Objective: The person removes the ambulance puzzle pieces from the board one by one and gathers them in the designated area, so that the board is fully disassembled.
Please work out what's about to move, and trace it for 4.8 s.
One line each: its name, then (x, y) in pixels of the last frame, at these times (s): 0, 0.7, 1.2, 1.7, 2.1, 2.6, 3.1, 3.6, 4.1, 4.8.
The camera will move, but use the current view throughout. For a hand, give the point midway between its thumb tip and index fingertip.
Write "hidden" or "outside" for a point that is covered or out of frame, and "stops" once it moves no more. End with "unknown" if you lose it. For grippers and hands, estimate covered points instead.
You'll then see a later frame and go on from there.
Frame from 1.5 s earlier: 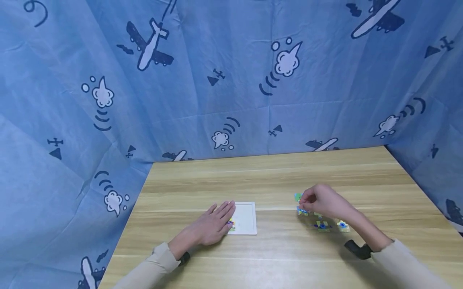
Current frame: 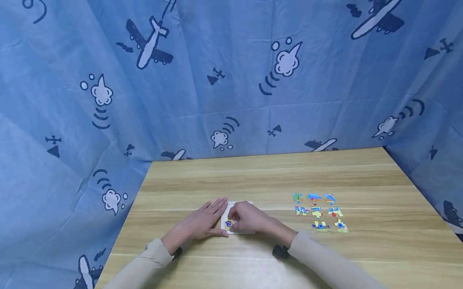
yellow and blue puzzle corner piece: (229, 224) (229, 224) (229, 224) (230, 225) (236, 211) (263, 198) (292, 210) (304, 220) (305, 224) (306, 226)
right hand: (239, 224) (238, 223) (239, 220) (239, 220) (245, 207) (273, 195) (302, 204) (314, 215) (314, 219) (314, 221)

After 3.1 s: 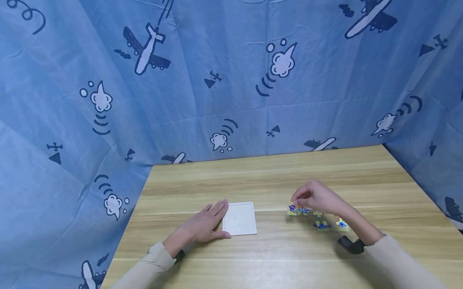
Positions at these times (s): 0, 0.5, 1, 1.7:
yellow and blue puzzle corner piece: (292, 210) (304, 220) (305, 224) (306, 226)
right hand: (302, 203) (314, 214) (314, 219) (315, 221)

